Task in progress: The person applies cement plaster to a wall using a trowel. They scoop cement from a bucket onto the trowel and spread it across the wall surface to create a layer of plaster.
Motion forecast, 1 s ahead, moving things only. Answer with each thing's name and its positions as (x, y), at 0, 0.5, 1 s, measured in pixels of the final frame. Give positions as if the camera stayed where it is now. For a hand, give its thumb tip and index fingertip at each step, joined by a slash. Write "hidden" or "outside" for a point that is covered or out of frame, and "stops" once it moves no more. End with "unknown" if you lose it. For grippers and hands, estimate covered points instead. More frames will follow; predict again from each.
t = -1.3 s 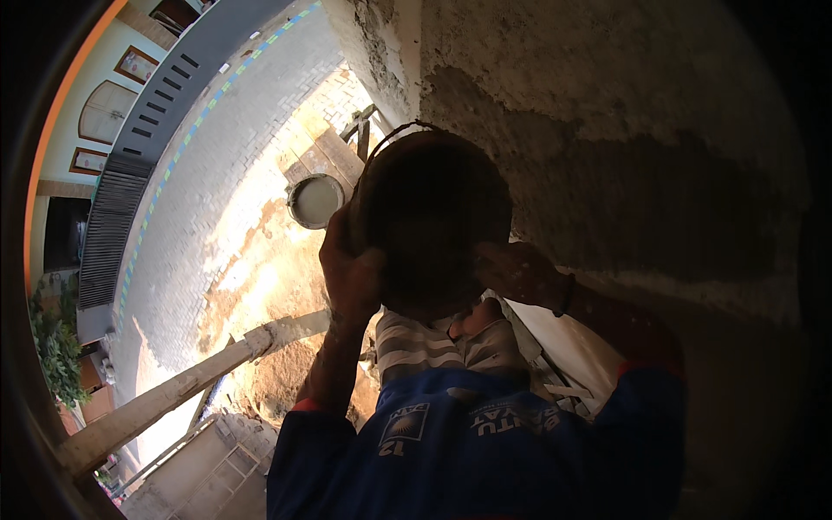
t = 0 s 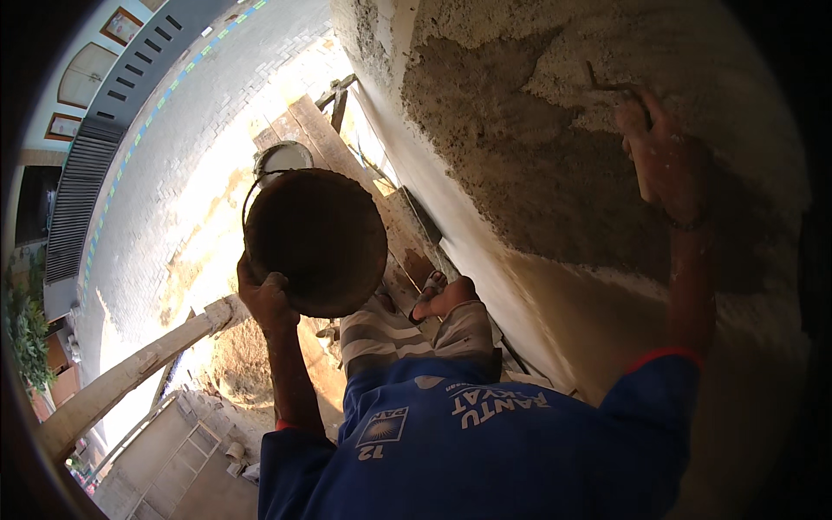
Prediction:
black cement bucket: (316, 242) (391, 228) (451, 222)
plastering trowel: (608, 86) (426, 179) hidden
left hand: (281, 277)/(255, 243) (317, 266)/(302, 184) (362, 258)/(348, 151)
right hand: (615, 111)/(622, 96) (470, 222)/(462, 175) (553, 228)/(551, 185)

